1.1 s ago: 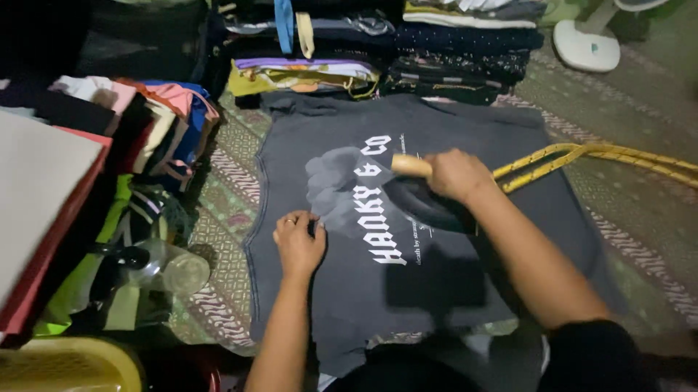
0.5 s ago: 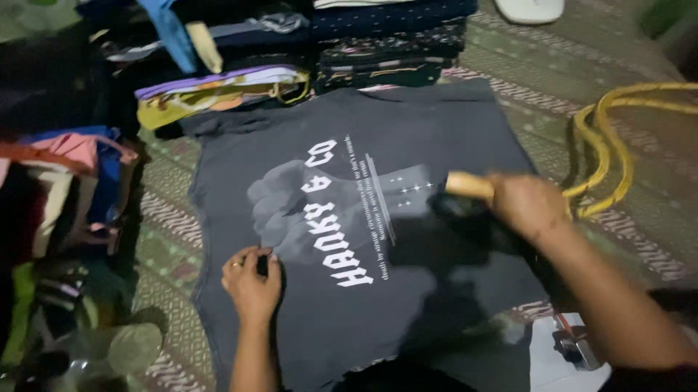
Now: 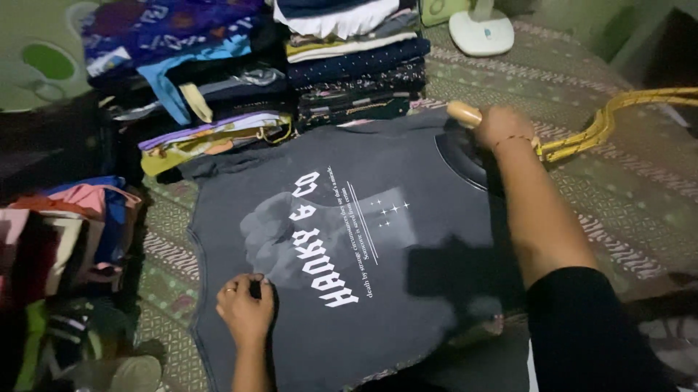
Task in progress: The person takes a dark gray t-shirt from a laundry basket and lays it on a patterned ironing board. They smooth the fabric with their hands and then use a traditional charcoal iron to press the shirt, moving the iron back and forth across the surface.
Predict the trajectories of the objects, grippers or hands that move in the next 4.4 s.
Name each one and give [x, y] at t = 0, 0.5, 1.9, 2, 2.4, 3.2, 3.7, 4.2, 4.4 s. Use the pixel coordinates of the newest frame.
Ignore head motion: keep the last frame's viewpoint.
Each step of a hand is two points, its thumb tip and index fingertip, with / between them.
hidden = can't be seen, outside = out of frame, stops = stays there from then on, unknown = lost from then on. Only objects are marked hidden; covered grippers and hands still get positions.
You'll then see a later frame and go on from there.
black iron with wooden handle: [478, 156] [469, 244] [489, 225] [482, 215] [481, 217] [567, 287] [450, 333] [527, 290] [509, 299]
left hand: [266, 284]/[258, 280] [269, 286]/[262, 281] [459, 347]/[464, 332] [516, 337]/[520, 331] [569, 346]/[574, 348] [339, 335]/[327, 314] [323, 343]/[311, 328] outside outside
right hand: [485, 127]/[488, 123] [466, 227]/[466, 221] [491, 204]/[493, 196] [484, 200]/[486, 189] [479, 201]/[478, 193] [573, 277]/[580, 267] [460, 338]/[450, 329] [535, 279]/[543, 272] [505, 289]/[526, 280]

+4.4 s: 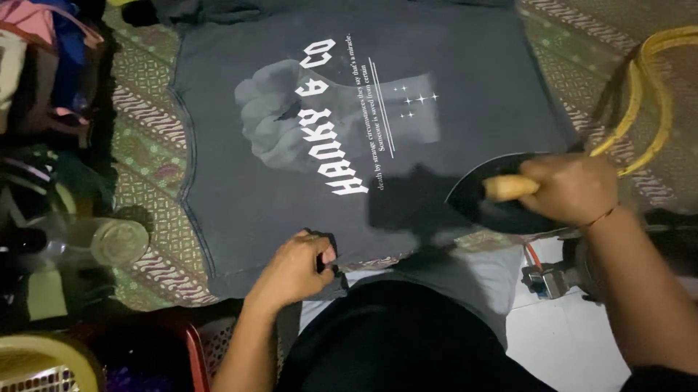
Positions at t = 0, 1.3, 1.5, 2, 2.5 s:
black iron with wooden handle: [510, 195] [587, 159] [575, 155] [442, 176] [383, 165]
left hand: [324, 269]/[326, 262] [274, 199]/[266, 194] [297, 204]/[272, 194] [286, 195]/[277, 199] [266, 191]/[261, 197]
right hand: [510, 185]/[535, 178] [606, 134]/[634, 129] [597, 139]/[616, 123] [453, 167]/[450, 160] [371, 154]/[378, 148]

